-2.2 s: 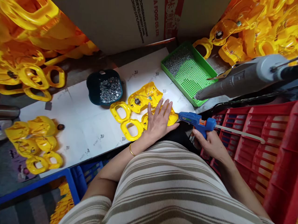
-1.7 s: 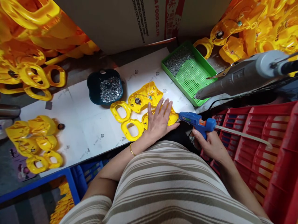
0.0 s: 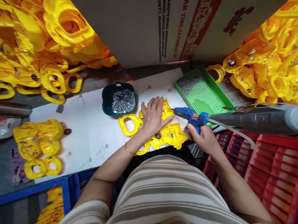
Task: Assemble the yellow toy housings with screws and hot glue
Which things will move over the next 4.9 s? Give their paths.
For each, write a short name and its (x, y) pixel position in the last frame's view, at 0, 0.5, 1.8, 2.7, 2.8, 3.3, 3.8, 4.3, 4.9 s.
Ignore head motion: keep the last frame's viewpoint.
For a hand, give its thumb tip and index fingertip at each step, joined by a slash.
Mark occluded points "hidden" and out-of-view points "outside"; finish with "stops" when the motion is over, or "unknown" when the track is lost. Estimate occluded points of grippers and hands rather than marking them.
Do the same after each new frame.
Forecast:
blue hot glue gun: (192, 117) (192, 117) (260, 127) (244, 131) stops
yellow toy housing: (162, 138) (162, 138) (162, 138) (163, 138) (161, 140) (157, 141) (156, 142) (157, 139) (156, 139)
yellow toy housing: (144, 116) (144, 116) (156, 111) (151, 115) stops
left hand: (173, 117)/(164, 98) (174, 117)/(165, 98) (171, 113)/(160, 94) (158, 139)/(148, 123) (158, 141)/(148, 126) (155, 142)/(149, 128) (181, 136)/(182, 132) (179, 133)/(177, 133) (180, 134)/(178, 135)
right hand: (187, 126)/(188, 133) (187, 126)/(192, 135) (256, 122)/(245, 123) (186, 141)/(183, 137) (172, 136)/(170, 132) (162, 130)/(162, 129) (187, 136)/(184, 133) (191, 134)/(185, 126) (186, 136)/(180, 129)

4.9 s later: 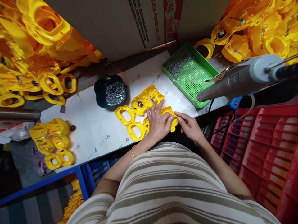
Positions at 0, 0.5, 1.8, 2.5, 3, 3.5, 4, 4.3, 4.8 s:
yellow toy housing: (149, 124) (146, 130) (149, 125) (149, 125) (149, 125) (149, 125) (149, 125) (149, 125) hidden
yellow toy housing: (142, 103) (142, 103) (143, 102) (144, 103) (144, 102) (143, 102) (134, 102) (135, 125) (144, 130)
left hand: (172, 117)/(170, 119) (168, 124)/(169, 124) (148, 111)/(147, 107) (151, 95)/(152, 95) (156, 96)/(156, 98) (155, 96)/(157, 98) (147, 97)/(147, 97) (144, 121)/(144, 110) (148, 131)/(146, 109)
right hand: (177, 118)/(173, 113) (169, 123)/(166, 119) (151, 85)/(148, 82) (157, 87)/(155, 86) (160, 95)/(158, 92) (154, 94)/(154, 97) (146, 94)/(146, 90) (143, 120)/(140, 113) (158, 121)/(154, 115)

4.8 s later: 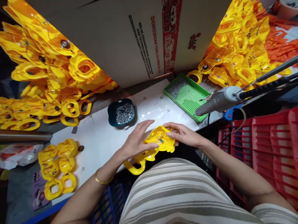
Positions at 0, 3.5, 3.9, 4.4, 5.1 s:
yellow toy housing: (50, 170) (46, 184) (55, 183) (103, 148) (118, 153)
yellow toy housing: (67, 164) (61, 171) (82, 176) (160, 134) (166, 126)
small round speaker: (81, 148) (81, 148) (108, 138) (139, 127) (175, 114)
left hand: (157, 145)/(154, 125) (69, 176)/(65, 179) (76, 181)/(75, 181) (114, 156)/(108, 155) (123, 168)/(119, 165)
right hand: (167, 134)/(162, 130) (80, 177)/(89, 171) (110, 171)/(112, 171) (175, 143)/(174, 139) (174, 119)/(172, 111)

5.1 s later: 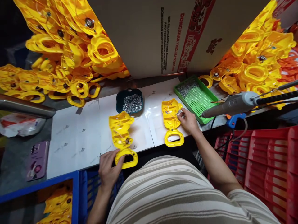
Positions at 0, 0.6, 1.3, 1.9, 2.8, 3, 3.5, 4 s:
yellow toy housing: (122, 138) (153, 120) (153, 113) stops
yellow toy housing: (172, 121) (172, 120) (173, 117) (173, 117) (174, 117) (173, 115) stops
small round speaker: (180, 112) (180, 112) (173, 122) (177, 123) (175, 123) (173, 118) (170, 118) (169, 117)
small round speaker: (128, 141) (155, 123) hidden hidden hidden hidden hidden hidden
left hand: (123, 154)/(120, 150) (151, 136)/(148, 130) (175, 123)/(172, 124) (165, 116)/(164, 112) (169, 108)/(170, 106) (167, 109)/(170, 103) (169, 125)/(165, 113) (170, 124)/(167, 114)
right hand: (179, 116)/(178, 109) (179, 114)/(178, 113) (175, 118)/(174, 114) (178, 125)/(177, 122) (176, 124)/(174, 122) (173, 120)/(172, 117) (171, 118)/(170, 115) (171, 118)/(169, 116)

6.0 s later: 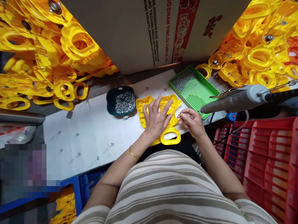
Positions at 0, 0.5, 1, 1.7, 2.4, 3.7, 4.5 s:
yellow toy housing: (144, 114) (144, 114) (144, 114) (144, 114) (144, 114) (148, 122) (148, 127)
small round speaker: hidden hidden hidden hidden hidden (151, 124) (145, 112)
left hand: (171, 115)/(170, 102) (173, 119)/(171, 119) (166, 119)/(163, 116) (168, 136)/(163, 135) (167, 136)/(164, 135) (147, 122)/(149, 116) (144, 116)/(145, 115)
right hand: (180, 114)/(181, 113) (175, 119)/(172, 117) (176, 121)/(175, 121) (172, 126)/(172, 125) (173, 128)/(171, 127) (154, 124)/(153, 122) (151, 116)/(150, 110)

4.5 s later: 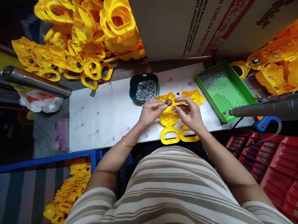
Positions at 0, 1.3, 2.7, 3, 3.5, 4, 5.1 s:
small round speaker: (169, 102) (166, 120) stops
left hand: (167, 106)/(167, 105) (161, 123)/(162, 122) (164, 122)/(161, 111) (164, 122)/(161, 111) (163, 122)/(161, 110) (164, 128)/(156, 114) (168, 133)/(164, 130)
right hand: (176, 107)/(175, 101) (166, 122)/(170, 121) (168, 121)/(168, 119) (171, 120)/(169, 117) (171, 132)/(170, 132) (171, 125)/(169, 125) (172, 134)/(167, 125)

